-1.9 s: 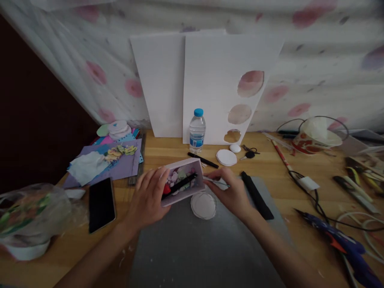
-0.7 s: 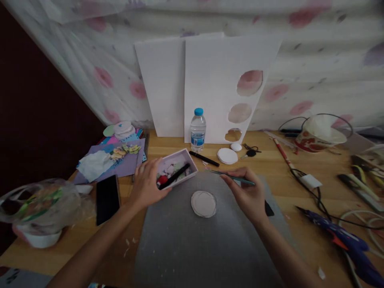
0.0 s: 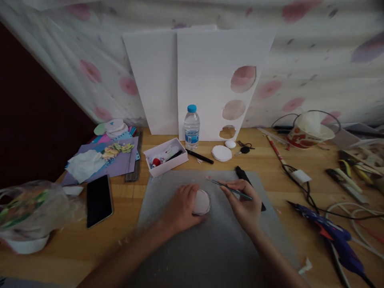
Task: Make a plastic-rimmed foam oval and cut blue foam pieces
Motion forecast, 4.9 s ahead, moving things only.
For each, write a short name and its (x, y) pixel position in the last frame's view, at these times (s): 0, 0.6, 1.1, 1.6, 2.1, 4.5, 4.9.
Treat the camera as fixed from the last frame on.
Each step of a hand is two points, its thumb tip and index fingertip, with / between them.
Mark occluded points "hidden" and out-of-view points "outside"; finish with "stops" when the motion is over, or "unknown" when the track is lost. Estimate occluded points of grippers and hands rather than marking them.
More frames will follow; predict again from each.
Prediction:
teal tweezers: (232, 189) (201, 208) (211, 194) (209, 192) (209, 192) (209, 192) (211, 188)
plastic-rimmed white foam oval: (200, 202) (188, 195) stops
small pink foam piece: (208, 178) (194, 196) (188, 196) (194, 214) (196, 221) hidden hidden
left hand: (207, 221)/(203, 188) (192, 191)/(198, 189) (188, 198)/(186, 196) (197, 217)/(193, 212) (198, 222)/(194, 222) (184, 170)/(181, 170) (161, 173)/(160, 177)
right hand: (223, 188)/(229, 190) (207, 211)/(205, 218) (210, 202)/(206, 193) (197, 214)/(199, 213) (200, 222)/(198, 228) (166, 281)/(175, 285) (215, 209)/(207, 200)

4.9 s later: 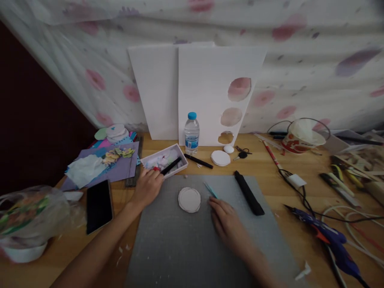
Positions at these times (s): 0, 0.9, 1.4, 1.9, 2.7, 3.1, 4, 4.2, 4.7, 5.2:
pink rectangular box: (165, 162) (163, 175) stops
small white foam piece: hidden hidden hidden hidden (185, 203) (194, 216) (194, 212) (194, 213) (190, 217) (196, 233)
left hand: (163, 178)/(161, 181) (167, 197)/(169, 198) (168, 197)/(169, 199) (168, 197)/(169, 200) (182, 206)/(185, 200) (193, 215)/(189, 222) (189, 214)/(189, 224) (192, 218)/(194, 226) (187, 222)/(191, 227) (193, 233)/(190, 253)
right hand: (216, 213)/(207, 204) (175, 172)/(175, 172) (175, 174)/(174, 173) (172, 173)/(171, 173) (189, 207)/(184, 205) (192, 223)/(193, 222) (197, 209)/(201, 212) (195, 209)/(202, 214) (191, 219)/(197, 227) (196, 229)/(197, 242)

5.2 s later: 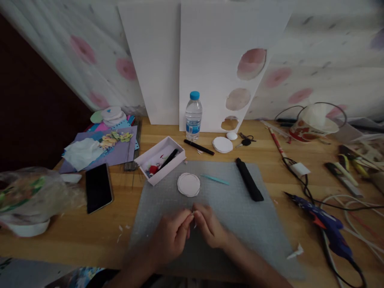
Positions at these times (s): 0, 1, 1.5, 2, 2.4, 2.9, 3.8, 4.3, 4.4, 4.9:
pink rectangular box: (160, 161) (160, 161) (160, 161) (160, 161) (161, 164) (162, 169) stops
small white foam piece: (193, 216) (202, 204) (201, 204) (205, 194) (206, 182) hidden hidden hidden hidden hidden
right hand: (194, 213)/(194, 225) (200, 207)/(199, 211) (198, 207)/(199, 211) (203, 197)/(203, 198) (205, 186)/(208, 186) (166, 171)/(162, 172) (170, 177)/(159, 171) (170, 167)/(164, 166) (164, 175)/(157, 173) (167, 169)/(163, 172)

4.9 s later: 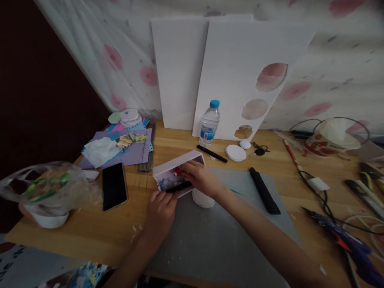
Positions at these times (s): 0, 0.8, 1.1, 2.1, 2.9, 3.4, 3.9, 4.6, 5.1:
small pale blue foam piece: hidden hidden (176, 175) (182, 190) (177, 209) (185, 213) (191, 212) (204, 244) (198, 268)
left hand: (175, 196)/(179, 193) (175, 196)/(179, 197) (174, 195)/(179, 193) (182, 195)/(180, 189) (179, 212)/(178, 202) (184, 209)/(183, 205) (192, 215)/(195, 209) (204, 245)/(207, 238) (197, 269)/(200, 262)
right hand: (184, 172)/(181, 174) (170, 182)/(168, 185) (178, 177)/(179, 174) (187, 193)/(186, 190) (181, 215)/(186, 205) (188, 216)/(201, 210) (195, 212)/(201, 226) (211, 244)/(216, 260) (246, 263)/(251, 271)

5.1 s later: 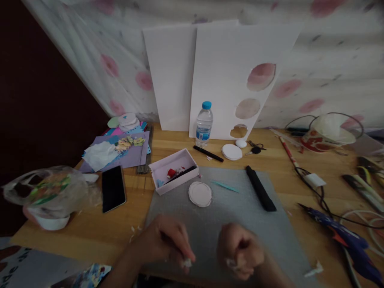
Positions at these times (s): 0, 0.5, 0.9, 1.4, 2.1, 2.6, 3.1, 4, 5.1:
black utility knife: (260, 190) (260, 190) (260, 190) (260, 190) (260, 190) (260, 190) (260, 190) (258, 186) (218, 222)
small pale blue foam piece: (188, 262) (194, 209) (197, 214) (198, 218) (195, 217) (177, 208) (176, 200) (174, 191) (189, 200)
left hand: (186, 263)/(191, 257) (192, 213)/(193, 212) (191, 217)/(198, 216) (188, 219)/(193, 228) (194, 222)/(191, 226) (178, 209)/(175, 207) unknown
right hand: (234, 257)/(242, 266) (206, 217)/(208, 224) (199, 213)/(201, 227) (198, 223)/(196, 233) (197, 220)/(197, 227) (189, 222)/(187, 226) unknown

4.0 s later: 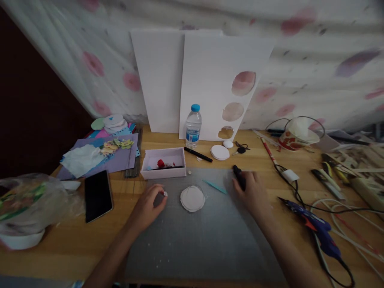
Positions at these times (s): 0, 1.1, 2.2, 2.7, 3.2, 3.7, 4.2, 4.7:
black utility knife: (244, 184) (208, 221) (199, 222) (199, 223) (198, 224) (198, 225) stops
small pale blue foam piece: (165, 194) (180, 202) stops
left hand: (165, 197)/(165, 196) (179, 206)/(181, 206) (179, 204)/(181, 201) stops
right hand: (234, 180)/(236, 176) (209, 231)/(206, 221) (204, 233)/(201, 210) (203, 235)/(200, 212) (203, 234)/(199, 211) (202, 236)/(198, 212) stops

